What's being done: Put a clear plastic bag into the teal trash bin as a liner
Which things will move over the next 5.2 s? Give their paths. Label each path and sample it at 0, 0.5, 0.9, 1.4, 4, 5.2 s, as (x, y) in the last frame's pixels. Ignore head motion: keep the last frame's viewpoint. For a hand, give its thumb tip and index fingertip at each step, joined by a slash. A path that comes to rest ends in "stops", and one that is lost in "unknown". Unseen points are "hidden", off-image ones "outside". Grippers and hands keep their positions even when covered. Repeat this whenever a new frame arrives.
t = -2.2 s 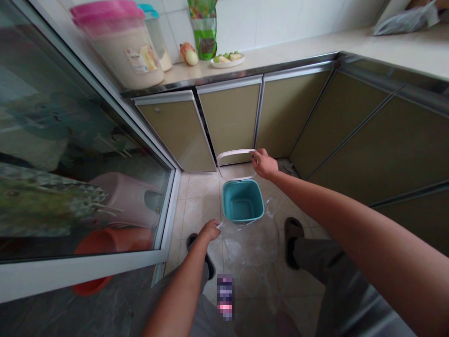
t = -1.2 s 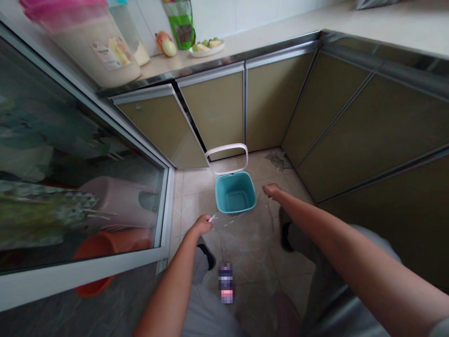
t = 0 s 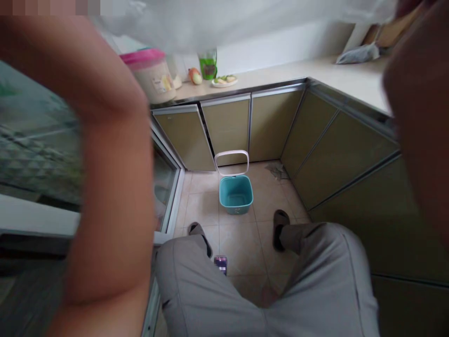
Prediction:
clear plastic bag: (244, 227) (251, 261) (240, 186) (236, 177) (234, 187) (236, 193)

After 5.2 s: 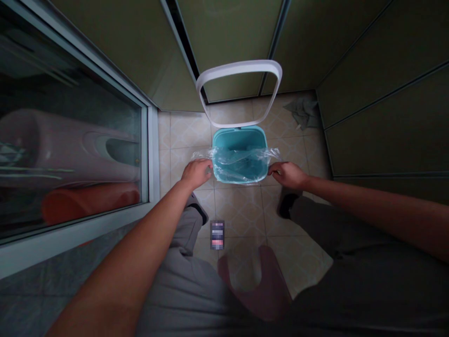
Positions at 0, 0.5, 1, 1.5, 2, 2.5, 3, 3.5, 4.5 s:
white hinged rim of the teal bin: (239, 94) (239, 94) (239, 94) (239, 94) (239, 94) (239, 94) (240, 121) (237, 135) (239, 146)
left hand: (209, 174)/(213, 169) (206, 152)/(206, 149) (212, 149)/(213, 145) (211, 141)/(209, 146) (214, 135)/(212, 138) (204, 119)/(203, 121) (201, 122)/(204, 125) (213, 159)/(208, 164) (198, 167)/(193, 167)
right hand: (273, 173)/(267, 175) (266, 144)/(266, 139) (262, 136)/(264, 131) (261, 131)/(264, 135) (258, 136)/(260, 138) (267, 127)/(268, 125) (270, 119)/(271, 116) (271, 139)/(266, 127) (270, 145)/(265, 138)

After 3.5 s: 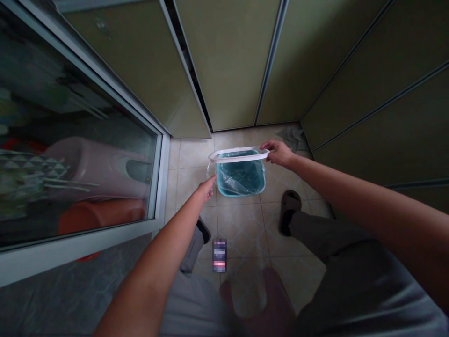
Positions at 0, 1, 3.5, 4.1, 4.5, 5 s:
white hinged rim of the teal bin: (239, 155) (240, 163) (242, 168) (250, 193) stops
left hand: (218, 175)/(214, 180) (205, 182)/(201, 182) (223, 189)/(218, 172) (222, 211)/(223, 201) (208, 246)/(126, 156) (217, 124)/(143, 49)
right hand: (265, 158)/(261, 150) (265, 163)/(261, 158) (239, 182)/(240, 182) (263, 214)/(258, 212) (329, 177)/(360, 112) (314, 120)/(366, 27)

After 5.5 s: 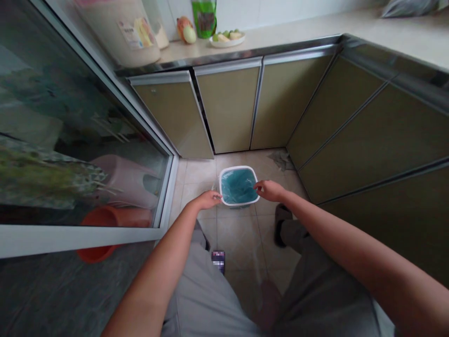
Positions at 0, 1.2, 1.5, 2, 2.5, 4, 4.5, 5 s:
clear plastic bag: (237, 186) (237, 186) (237, 186) (237, 186) (239, 188) (264, 271) (243, 240) (241, 238)
white hinged rim of the teal bin: (239, 185) (233, 157) stops
left hand: (222, 203)/(223, 196) (220, 215)/(225, 204) (220, 214)/(225, 203) (216, 197)/(217, 195) (217, 196)/(216, 197) (204, 244)/(205, 248) unknown
right hand: (258, 194)/(253, 190) (250, 147)/(248, 147) (247, 148)/(247, 138) (255, 153)/(252, 140) (259, 180)/(259, 184) (326, 249)/(333, 260) (277, 204)/(277, 205) (276, 200)/(275, 204)

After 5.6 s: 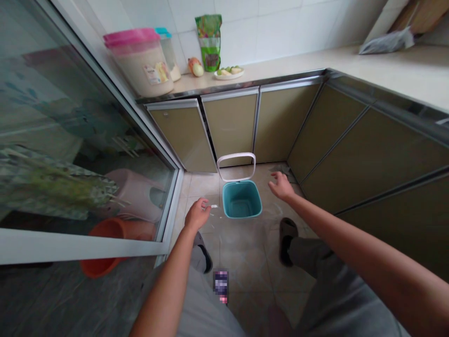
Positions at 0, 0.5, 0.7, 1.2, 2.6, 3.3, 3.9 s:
clear plastic bag: (243, 236) (241, 235) (241, 237) (245, 238) (251, 239) (242, 232) (241, 233)
white hinged rim of the teal bin: (236, 168) (239, 175) (239, 184) (241, 199) (249, 204) (242, 198) (241, 195)
left hand: (209, 206)/(208, 203) (213, 214)/(211, 212) (214, 215)/(212, 213) (218, 220)/(216, 217) (181, 172)/(197, 196) (218, 204)/(217, 198) (218, 214)/(218, 204)
right hand: (269, 183)/(271, 176) (256, 179)/(254, 174) (257, 184)/(258, 181) (261, 218)/(260, 213) (357, 163)/(310, 193) (259, 209)/(256, 209) (255, 209)/(249, 203)

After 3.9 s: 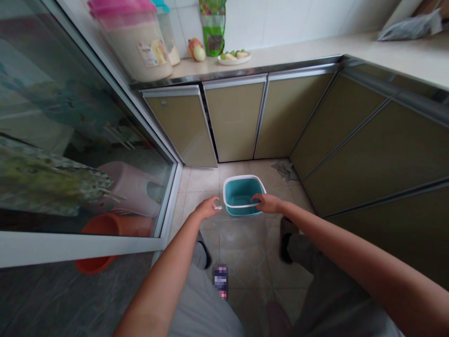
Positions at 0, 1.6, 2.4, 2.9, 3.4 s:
clear plastic bag: (243, 231) (247, 237) (252, 228) (257, 262) (265, 312)
white hinged rim of the teal bin: (244, 192) (242, 165) stops
left hand: (219, 211)/(220, 200) (225, 210)/(225, 214) (214, 174)/(216, 177) unknown
right hand: (259, 207)/(252, 200) (276, 202)/(278, 205) (291, 178)/(298, 179) unknown

